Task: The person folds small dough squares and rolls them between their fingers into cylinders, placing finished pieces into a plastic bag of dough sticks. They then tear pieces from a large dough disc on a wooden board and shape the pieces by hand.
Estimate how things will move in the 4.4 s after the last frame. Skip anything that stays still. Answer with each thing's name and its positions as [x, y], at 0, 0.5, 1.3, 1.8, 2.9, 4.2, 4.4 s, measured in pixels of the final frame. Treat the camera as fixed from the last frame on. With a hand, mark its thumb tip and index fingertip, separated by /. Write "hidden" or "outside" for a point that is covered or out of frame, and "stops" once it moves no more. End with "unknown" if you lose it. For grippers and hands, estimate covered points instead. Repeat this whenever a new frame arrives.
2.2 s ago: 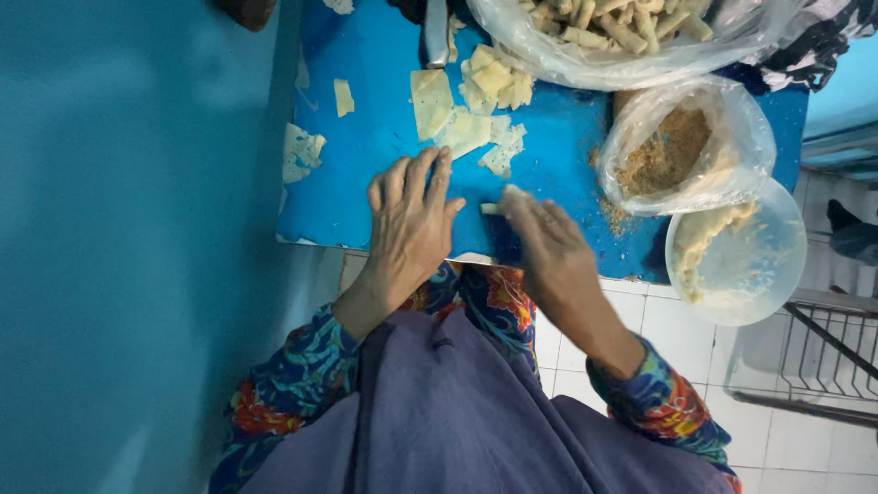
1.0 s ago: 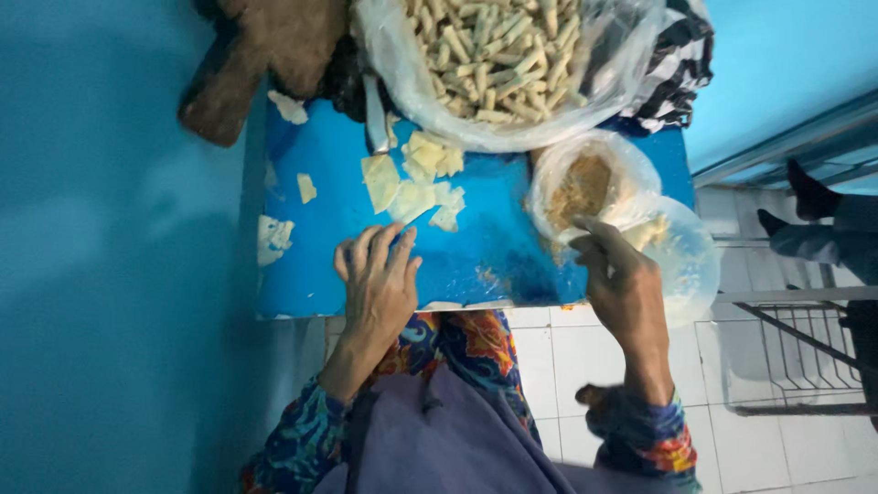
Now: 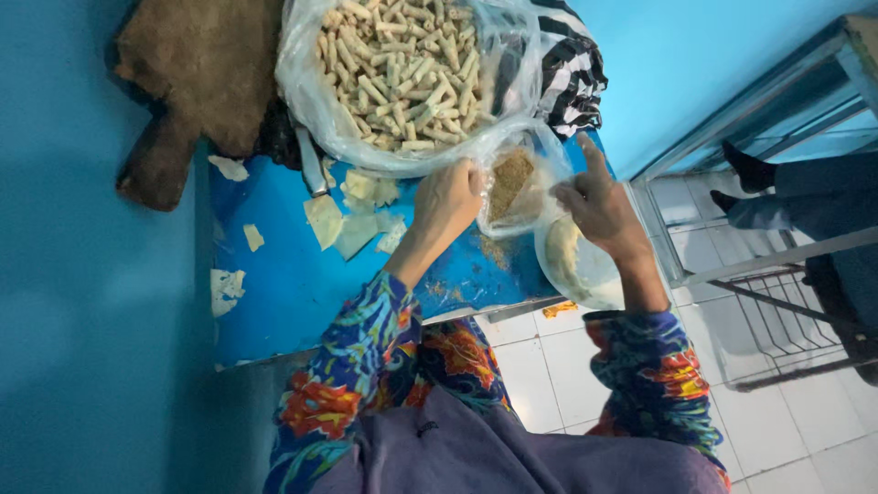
black-and-white striped plastic bag: [569, 69] [569, 69] [606, 8] [599, 6] [560, 17] [553, 23] [558, 24]
left hand: [479, 174]/[472, 177] [458, 202]/[449, 203] [606, 8]/outside outside [551, 79]/[543, 72] [545, 63]/[540, 14] [560, 66]/[547, 6]
right hand: [561, 192]/[583, 135] [630, 97]/[651, 58] outside [586, 89]/[581, 74] [586, 81]/[572, 70] [560, 80]/[553, 71] [555, 62]/[554, 56]

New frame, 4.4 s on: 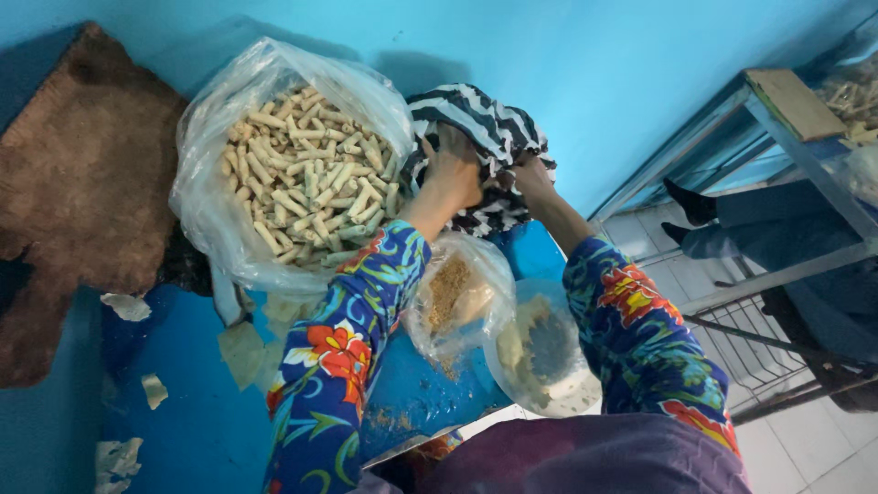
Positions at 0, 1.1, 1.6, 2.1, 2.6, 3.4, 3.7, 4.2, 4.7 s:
thick stack of round dough sheets: hidden hidden hidden hidden [481, 145] [489, 131] [489, 129] [495, 130] [495, 136]
left hand: [496, 178]/[473, 121] [480, 148]/[453, 112] [477, 147]/[450, 100] [491, 142]/[463, 102] [473, 126]/[459, 87] [475, 137]/[452, 104] [469, 139]/[442, 104] [473, 123]/[447, 89] [464, 126]/[446, 76]
right hand: [491, 169]/[490, 161] [489, 139]/[495, 142] [498, 126]/[509, 120] [501, 133]/[500, 129] [500, 140]/[512, 150] [485, 161]/[492, 146] [460, 137]/[491, 132] [481, 139]/[498, 149] [466, 139]/[478, 127]

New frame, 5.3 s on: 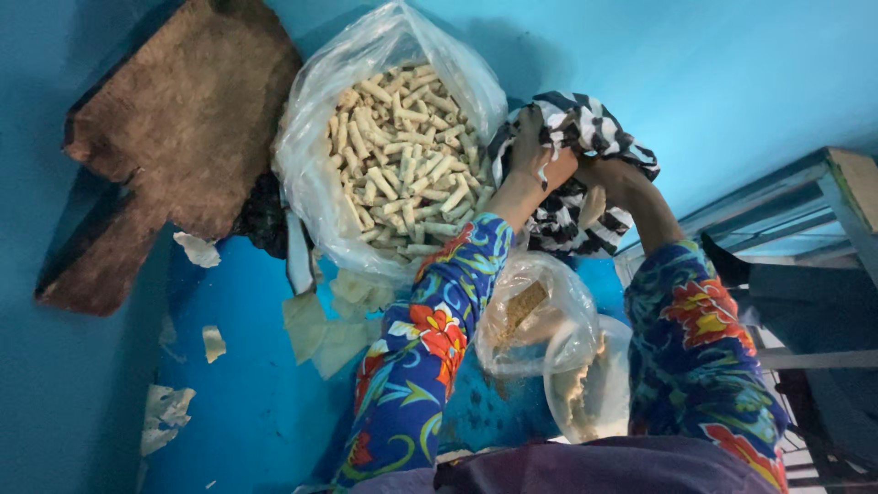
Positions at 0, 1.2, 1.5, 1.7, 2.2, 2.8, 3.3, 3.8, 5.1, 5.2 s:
black-and-white striped plastic bag: [573, 167] [565, 160] [566, 161] [562, 163] [565, 160] [587, 226] [588, 309] [588, 309] [606, 243] [603, 241]
thick stack of round dough sheets: [591, 199] [575, 182] [589, 204] [587, 199] [584, 205] [743, 116] [712, 178] [347, 465] [292, 489] [297, 479]
left hand: [576, 143]/[574, 104] [588, 89]/[584, 68] [578, 108]/[574, 98] [580, 108]/[576, 108] [571, 120]/[553, 102] [581, 256]/[590, 232] [363, 347]/[381, 292] outside/[312, 479] outside/[249, 489] outside/[251, 480]
right hand: [564, 166]/[569, 175] [568, 187]/[569, 167] [560, 184]/[548, 161] [565, 184]/[554, 154] [572, 218]/[583, 199] [736, 147]/[794, 116] [710, 229]/[737, 182] [449, 486]/[434, 394] [616, 273]/[621, 264] [615, 235]/[613, 252]

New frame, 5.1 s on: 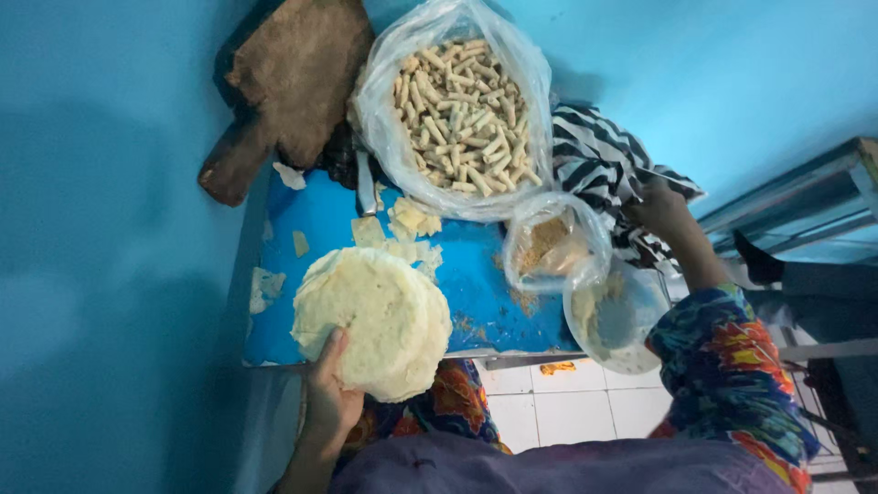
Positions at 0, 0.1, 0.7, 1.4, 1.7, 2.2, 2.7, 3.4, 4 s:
black-and-white striped plastic bag: [617, 176] [615, 174] [600, 164] [593, 168] [574, 185] stops
wooden cutting board with handle: [299, 80] [299, 80] [299, 80] [299, 80] [299, 80] [322, 83] [428, 214] [392, 319] [417, 312]
thick stack of round dough sheets: [372, 322] [375, 317] [383, 314] [380, 313] [379, 314] [363, 321] [298, 416] [252, 414] [336, 355]
left hand: [337, 335]/[345, 313] [342, 329]/[346, 308] [354, 326]/[355, 302] [350, 324]/[355, 302] [353, 321]/[359, 301] [333, 331]/[351, 313] [237, 464]/[260, 405] [200, 479]/[232, 438] [297, 370]/[298, 340]
right hand: [625, 202]/[630, 197] [625, 170]/[624, 187] [615, 147]/[621, 160] [589, 190]/[591, 185] [474, 95]/[450, 44] [292, 54]/[279, 43] [480, 168]/[481, 162] [329, 301]/[308, 284] [425, 379]/[413, 347]

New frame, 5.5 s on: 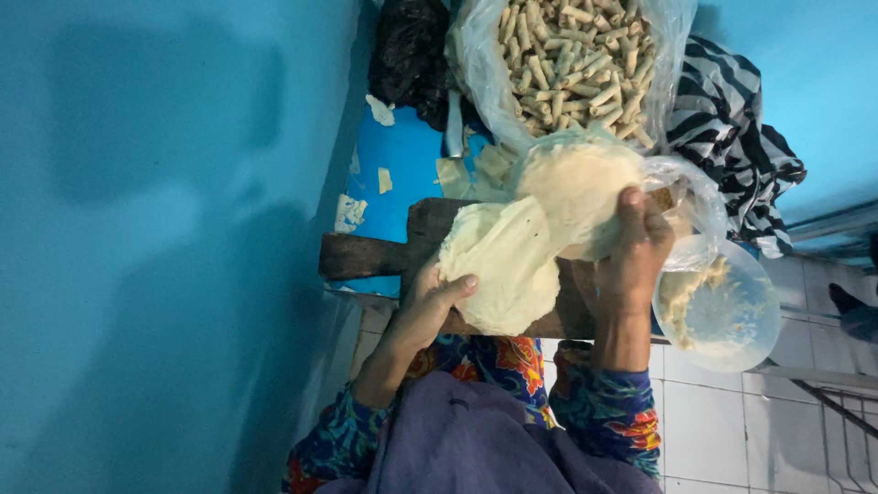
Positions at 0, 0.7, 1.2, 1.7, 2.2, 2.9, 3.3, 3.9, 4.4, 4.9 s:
thick stack of round dough sheets: [579, 192] [668, 202] [712, 224] [575, 267] [510, 266] [504, 263] [502, 264] [507, 269] [499, 272] [469, 283]
thin stack of wrinkled dough sheets: [499, 265] [445, 250] [398, 200] [446, 160] stops
torn piece of dough sheet: hidden hidden hidden hidden hidden hidden hidden [536, 251] [537, 251] [563, 245]
left hand: [474, 279]/[477, 247] [407, 265]/[410, 234] [381, 231]/[371, 200] [441, 186]/[400, 161] [502, 296]/[499, 266] [509, 298]/[503, 263] [502, 270]/[497, 243] [502, 270]/[487, 241] [484, 266]/[481, 249] [427, 287]/[421, 267]
right hand: [634, 193]/[614, 187] [743, 205]/[717, 185] [785, 254]/[762, 217] [644, 259]/[616, 238] [555, 269]/[585, 239] [511, 273]/[522, 260] [533, 250]/[536, 240] [543, 245]/[546, 241] [532, 252]/[540, 238] [587, 226]/[582, 218]

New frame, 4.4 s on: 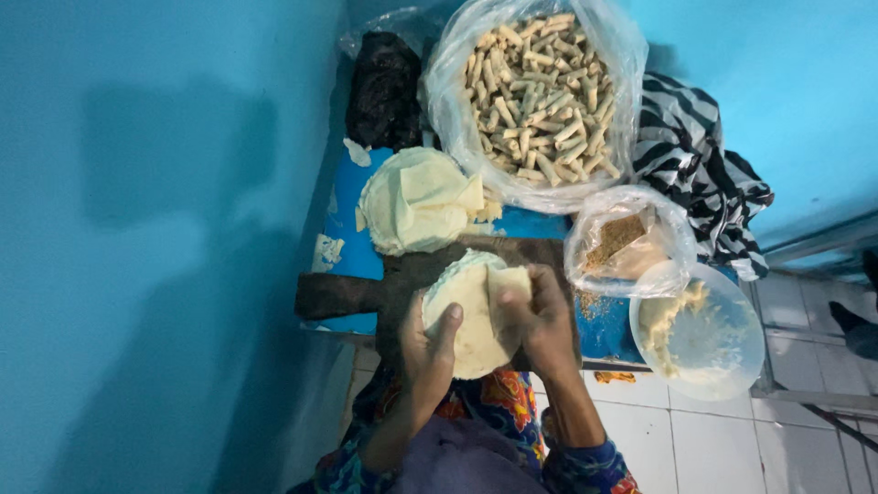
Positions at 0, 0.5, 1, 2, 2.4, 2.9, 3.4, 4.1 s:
thick stack of round dough sheets: [472, 314] [444, 326] [368, 327] [391, 317] [401, 306] [396, 298] [385, 297] [393, 303]
torn piece of dough sheet: [509, 291] [538, 283] [478, 342] [491, 283] [494, 295] [495, 298] [489, 294] [489, 307]
left hand: [455, 308]/[453, 291] [400, 332]/[395, 311] [308, 333]/[325, 302] [332, 317]/[342, 287] [343, 313]/[344, 285] [345, 309]/[344, 280] [331, 311]/[332, 280] [337, 315]/[340, 282]
right hand: [504, 292]/[512, 278] [560, 264]/[555, 255] [472, 326]/[468, 289] [492, 345]/[487, 322] [500, 362]/[492, 345] [459, 362]/[452, 329] [480, 360]/[470, 328] [508, 273]/[500, 254]

